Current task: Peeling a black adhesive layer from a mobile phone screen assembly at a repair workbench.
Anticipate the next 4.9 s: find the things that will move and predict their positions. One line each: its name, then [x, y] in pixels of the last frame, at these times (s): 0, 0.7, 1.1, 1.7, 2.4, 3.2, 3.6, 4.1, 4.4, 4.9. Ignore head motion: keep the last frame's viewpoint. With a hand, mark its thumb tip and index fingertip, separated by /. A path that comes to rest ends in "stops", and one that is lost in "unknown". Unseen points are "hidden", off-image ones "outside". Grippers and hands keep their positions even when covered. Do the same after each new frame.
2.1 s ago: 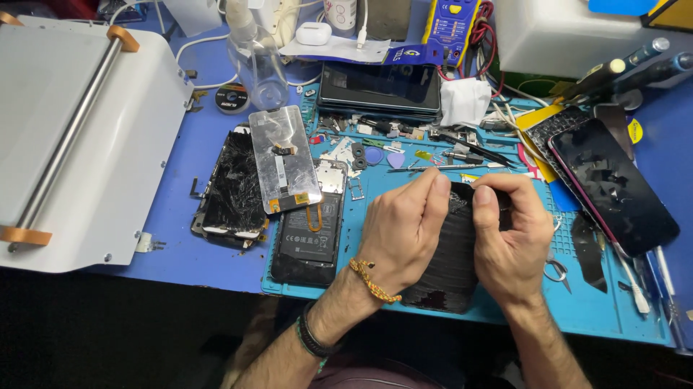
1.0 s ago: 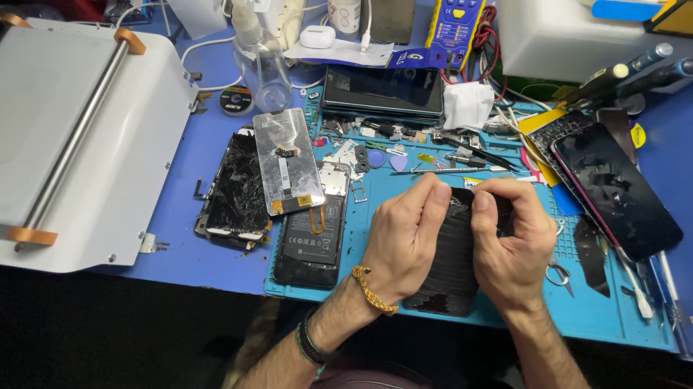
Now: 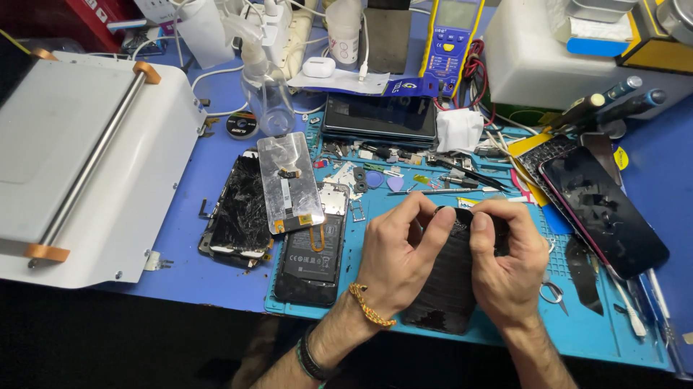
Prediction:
left hand: [451, 214]/[433, 232] [448, 211]/[429, 235] [424, 219]/[432, 231] [415, 215]/[447, 232] [433, 213]/[434, 232] [446, 217]/[444, 225] [471, 219]/[447, 231] [469, 234]/[446, 215] [451, 223]/[446, 220] [454, 225]/[443, 229]

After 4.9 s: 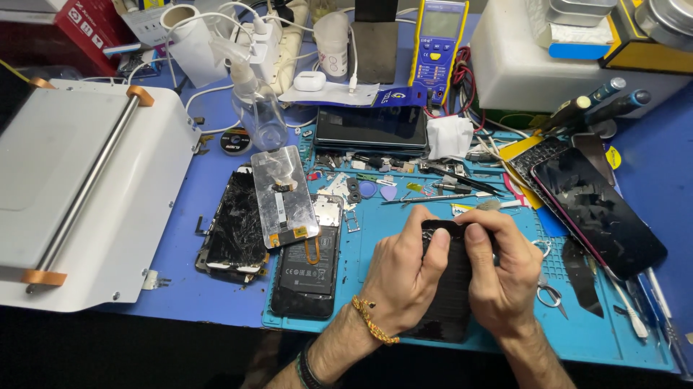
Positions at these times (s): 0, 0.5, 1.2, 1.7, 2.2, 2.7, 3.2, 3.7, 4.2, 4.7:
left hand: [445, 233]/[435, 237] [441, 233]/[435, 234] [406, 231]/[441, 248] [431, 226]/[429, 238] [431, 226]/[428, 248] [438, 223]/[431, 248] [430, 223]/[433, 239] [429, 232]/[426, 239] [427, 237]/[424, 244] [417, 238]/[427, 238]
right hand: [474, 228]/[459, 220] [474, 229]/[460, 221] [485, 222]/[466, 219] [477, 223]/[460, 219] [478, 225]/[460, 221] [479, 222]/[462, 219] [475, 220]/[464, 214] [445, 226]/[452, 236] [460, 240]/[452, 228] [469, 254]/[465, 217]

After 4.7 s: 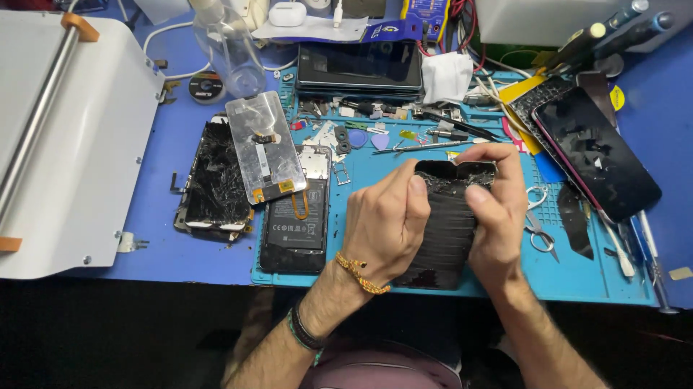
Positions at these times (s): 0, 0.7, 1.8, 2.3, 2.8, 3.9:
left hand: [413, 180]/[422, 182] [418, 182]/[415, 151] [420, 179]/[416, 195] stops
right hand: [468, 195]/[463, 159] [450, 181]/[471, 145] [446, 171]/[463, 175] [447, 171]/[463, 176] [447, 170]/[462, 181] [451, 177]/[474, 189]

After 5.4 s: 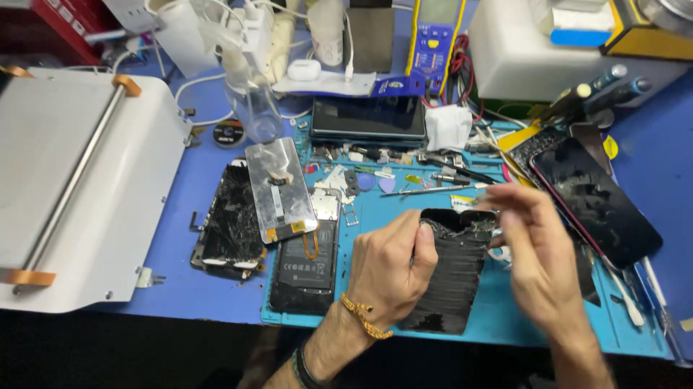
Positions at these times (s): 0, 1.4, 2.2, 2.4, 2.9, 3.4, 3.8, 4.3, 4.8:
right hand: [507, 213]/[494, 190] [464, 216]/[460, 232] [458, 223]/[464, 235] [470, 212]/[460, 230] [473, 208]/[461, 237] [466, 214]/[465, 241] [487, 219]/[464, 216] [486, 219]/[465, 234] [470, 216]/[470, 237]

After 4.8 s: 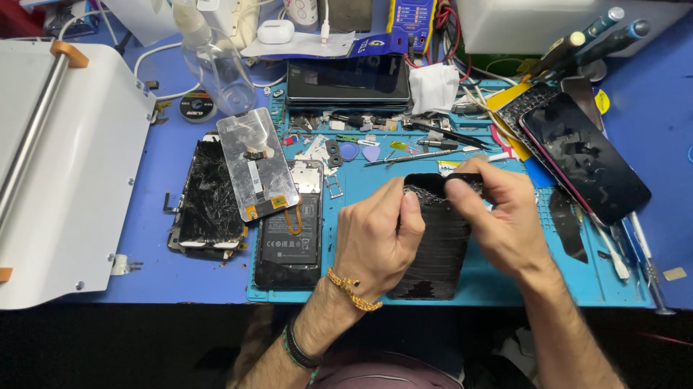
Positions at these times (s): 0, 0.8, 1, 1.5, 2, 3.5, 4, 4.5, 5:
right hand: [458, 179]/[458, 202] [465, 179]/[446, 197] [434, 182]/[441, 192] [452, 174]/[445, 194] [457, 174]/[455, 183] [472, 179]/[446, 202] [467, 185]/[444, 206] [456, 194]/[455, 198] [468, 189]/[450, 195]

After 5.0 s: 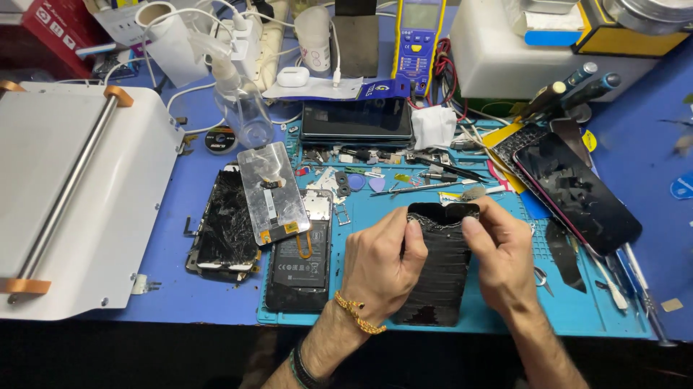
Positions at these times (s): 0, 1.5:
right hand: [466, 219]/[450, 224] [455, 219]/[471, 221]

